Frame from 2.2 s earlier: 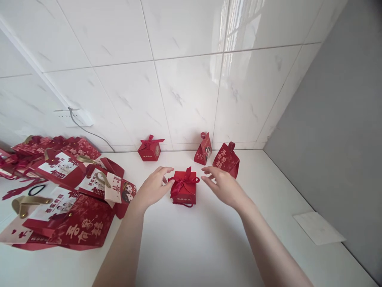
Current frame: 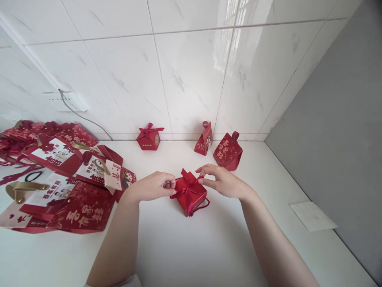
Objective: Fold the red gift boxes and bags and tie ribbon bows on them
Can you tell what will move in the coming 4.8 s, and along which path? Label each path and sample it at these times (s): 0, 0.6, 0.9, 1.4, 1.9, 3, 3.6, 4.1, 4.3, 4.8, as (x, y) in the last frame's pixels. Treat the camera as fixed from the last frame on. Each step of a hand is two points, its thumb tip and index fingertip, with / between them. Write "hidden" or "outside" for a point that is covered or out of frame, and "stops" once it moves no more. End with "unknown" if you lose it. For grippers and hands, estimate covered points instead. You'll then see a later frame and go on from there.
red square gift box with ribbon bow and cord handles: (190, 195) (186, 194) (186, 195) (189, 193) (184, 196) (181, 197) (184, 196) (186, 196) (185, 198) (188, 209)
left hand: (177, 192)/(172, 193) (173, 177)/(175, 174) (180, 196)/(161, 202) (188, 193)/(180, 191) (176, 192)/(168, 193) (180, 192)/(173, 191) (172, 193)/(167, 201) (170, 199)/(165, 204) (171, 199)/(166, 201) (176, 213)/(172, 213)
right hand: (201, 179)/(198, 181) (202, 186)/(207, 196) (196, 176)/(183, 173) (196, 185)/(196, 189) (205, 181)/(207, 186) (193, 195)/(202, 202) (198, 188)/(203, 194) (202, 186)/(205, 191) (201, 188)/(205, 194) (205, 188)/(209, 193)

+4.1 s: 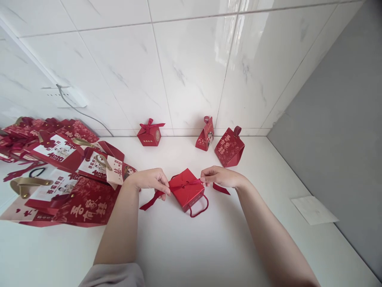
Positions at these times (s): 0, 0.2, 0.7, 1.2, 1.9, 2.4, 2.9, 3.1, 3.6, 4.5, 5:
red square gift box with ribbon bow and cord handles: (187, 191) (186, 192) (190, 203) (194, 202) (191, 190) (187, 192) (191, 193) (193, 191) (194, 182) (192, 184) (191, 186)
left hand: (172, 194)/(167, 199) (172, 194)/(168, 196) (177, 207)/(174, 207) (183, 198)/(182, 196) (188, 175)/(189, 175) (178, 178)/(179, 179) (180, 193)/(180, 192) (178, 197)/(177, 196) (190, 174)/(191, 174) (191, 178)/(191, 176) (192, 176)/(189, 181)
right hand: (203, 181)/(206, 186) (202, 183)/(206, 188) (206, 183)/(211, 188) (212, 191)/(206, 193) (197, 174)/(191, 176) (197, 169)/(196, 176) (203, 166)/(201, 173) (207, 165)/(205, 171) (203, 163)/(197, 167) (194, 179)/(186, 176) (191, 181)/(188, 178)

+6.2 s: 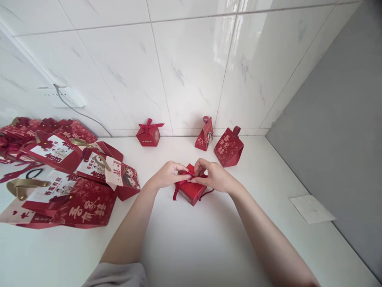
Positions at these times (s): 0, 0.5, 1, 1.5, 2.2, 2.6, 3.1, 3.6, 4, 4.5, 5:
red square gift box with ribbon bow and cord handles: (192, 187) (192, 186) (192, 187) (192, 187) (192, 187) (191, 187) (193, 188) (193, 191) (194, 191) (192, 192) (192, 195)
left hand: (192, 177)/(192, 180) (192, 178)/(192, 179) (193, 177)/(191, 177) (192, 177)/(189, 176) (192, 172)/(191, 176) (191, 171)/(189, 177) (191, 183)/(190, 178) (185, 181)/(190, 181) (183, 183)/(188, 184) (184, 185)/(187, 184) (182, 187)/(181, 181)
right hand: (194, 179)/(196, 176) (195, 173)/(192, 177) (198, 171)/(197, 173) (193, 176)/(193, 177) (192, 176)/(194, 176) (194, 177)/(190, 180) (198, 177)/(191, 182) (193, 177)/(192, 181) (191, 181)/(187, 181) (191, 185)/(191, 184) (192, 186)/(191, 187)

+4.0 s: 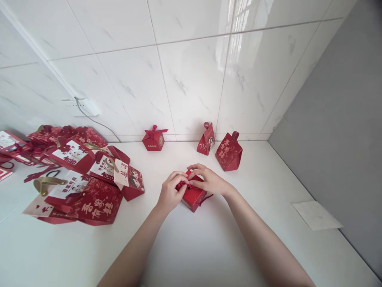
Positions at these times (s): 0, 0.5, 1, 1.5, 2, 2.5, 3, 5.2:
red square gift box with ribbon bow and cord handles: (193, 192) (192, 194) (191, 197) (190, 196) (192, 194) (192, 193) (190, 197) (195, 206)
left hand: (184, 184)/(188, 186) (184, 187)/(187, 186) (182, 189)/(182, 183) (183, 186)/(184, 188) (178, 192)/(178, 197) (176, 187)/(176, 186) (179, 190)/(174, 180) (192, 201)/(192, 200)
right hand: (191, 183)/(188, 183) (191, 187)/(191, 186) (191, 187)/(191, 188) (192, 187)/(192, 189) (204, 182)/(206, 185) (201, 178)/(199, 177) (187, 187)/(188, 187) unknown

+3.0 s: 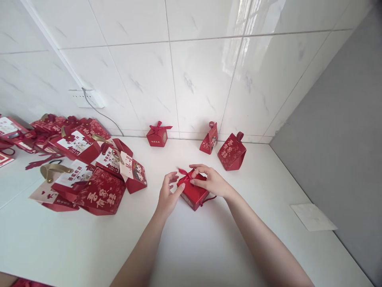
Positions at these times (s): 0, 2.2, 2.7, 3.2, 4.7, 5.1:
red square gift box with ribbon bow and cord handles: (194, 191) (198, 200) (200, 204) (199, 204) (203, 206) (206, 207)
left hand: (182, 184)/(178, 175) (196, 195)/(196, 194) (189, 195)/(191, 185) (195, 222)/(194, 243) (199, 216)/(199, 229) (202, 221)/(196, 234)

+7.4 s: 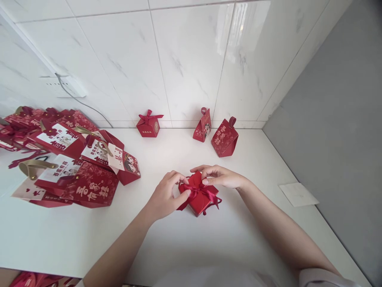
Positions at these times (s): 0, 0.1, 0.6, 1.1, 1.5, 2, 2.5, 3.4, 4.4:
red square gift box with ribbon bow and cord handles: (198, 194) (197, 194) (191, 189) (188, 186) (190, 188) (192, 184) (188, 183) (189, 183) (191, 185)
left hand: (188, 190)/(188, 187) (192, 194)/(190, 188) (181, 177)/(182, 179) (182, 172)/(182, 176) (181, 175)/(178, 181) (178, 172)/(182, 167) (175, 174)/(179, 170) (179, 173)/(185, 172) (180, 173)/(179, 187)
right hand: (203, 184)/(206, 187) (204, 184)/(206, 187) (202, 183)/(203, 184) (199, 178)/(199, 185) (198, 186)/(199, 188) (200, 169)/(198, 171) (195, 184)/(195, 185) (205, 184)/(206, 193) (198, 177)/(199, 185)

